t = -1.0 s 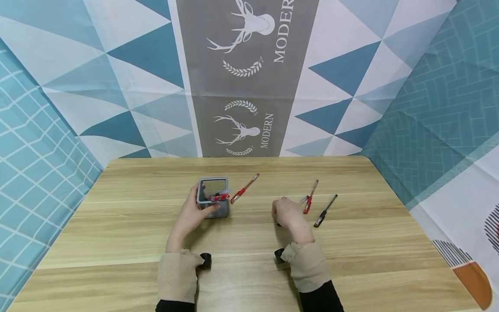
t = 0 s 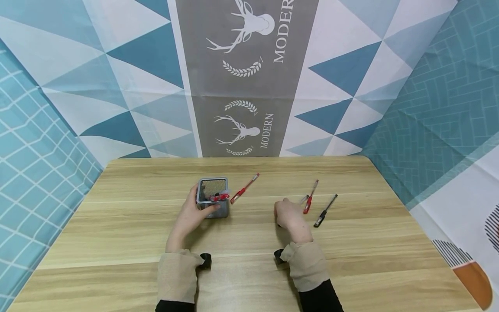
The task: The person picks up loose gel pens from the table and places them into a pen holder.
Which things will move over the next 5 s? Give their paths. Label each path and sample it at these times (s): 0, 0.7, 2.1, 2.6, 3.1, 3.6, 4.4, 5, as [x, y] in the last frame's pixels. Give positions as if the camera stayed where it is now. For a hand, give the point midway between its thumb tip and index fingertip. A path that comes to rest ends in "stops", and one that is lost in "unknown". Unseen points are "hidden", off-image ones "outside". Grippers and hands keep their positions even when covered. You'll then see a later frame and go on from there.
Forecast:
black gel pen: [302, 202] [297, 203] [283, 201] [271, 195] [268, 191] [266, 188] [269, 187] [272, 189]
right hand: [274, 218] [271, 218] [265, 203] [263, 194] [262, 191] [260, 188] [261, 184] [261, 182]

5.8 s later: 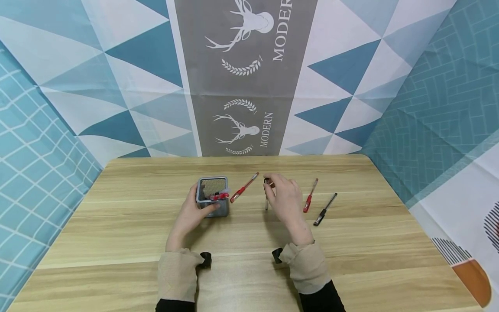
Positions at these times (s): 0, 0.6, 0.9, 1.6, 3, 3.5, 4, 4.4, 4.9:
black gel pen: [267, 192] [264, 187] [263, 184] [257, 178] [238, 187] [232, 190] [227, 192] [224, 193] [223, 193]
right hand: [261, 180] [261, 181] [260, 182] [261, 181] [244, 185] [237, 189] [231, 191] [230, 192] [226, 195]

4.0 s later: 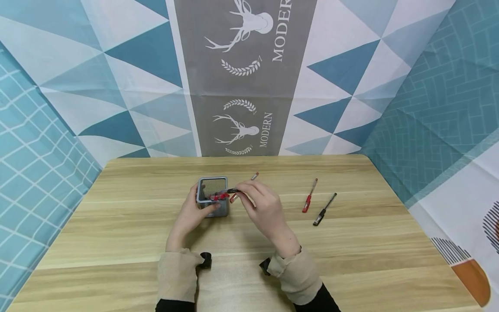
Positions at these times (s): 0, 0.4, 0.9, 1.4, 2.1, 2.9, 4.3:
right hand: [231, 191] [229, 192] [226, 195] [226, 194] [223, 196] stops

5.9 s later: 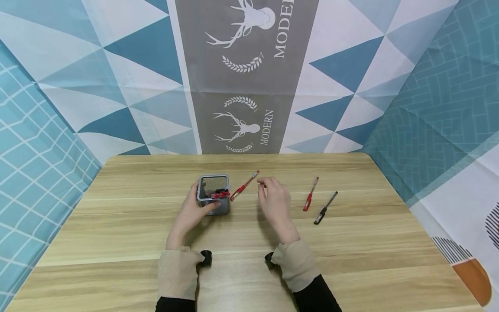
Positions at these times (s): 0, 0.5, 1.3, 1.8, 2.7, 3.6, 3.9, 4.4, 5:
red gel pen: [310, 194] [310, 194] [310, 194] [310, 194] [310, 194] [310, 194] [310, 194] [310, 194] [318, 187]
right hand: [255, 184] [262, 184] [270, 185] [276, 185] [289, 186] [297, 191] [298, 192] [301, 193] [306, 197]

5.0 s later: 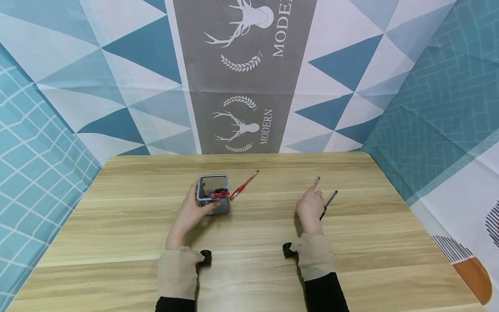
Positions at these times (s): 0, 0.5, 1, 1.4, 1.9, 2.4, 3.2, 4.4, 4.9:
right hand: [305, 196] [305, 199] [305, 199] [305, 199] [304, 200] [306, 199] [309, 194] [313, 181] [314, 175]

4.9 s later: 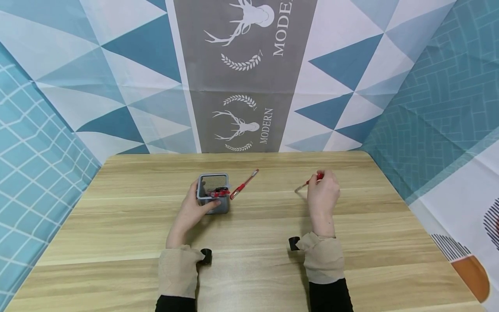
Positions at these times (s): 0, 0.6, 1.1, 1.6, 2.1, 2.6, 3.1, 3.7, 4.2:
red gel pen: [310, 182] [308, 181] [305, 179] [301, 176] [294, 175] [292, 171] [289, 167] [285, 165] [281, 166]
right hand: [314, 174] [315, 168] [317, 167] [311, 165] [299, 164] [297, 164] stops

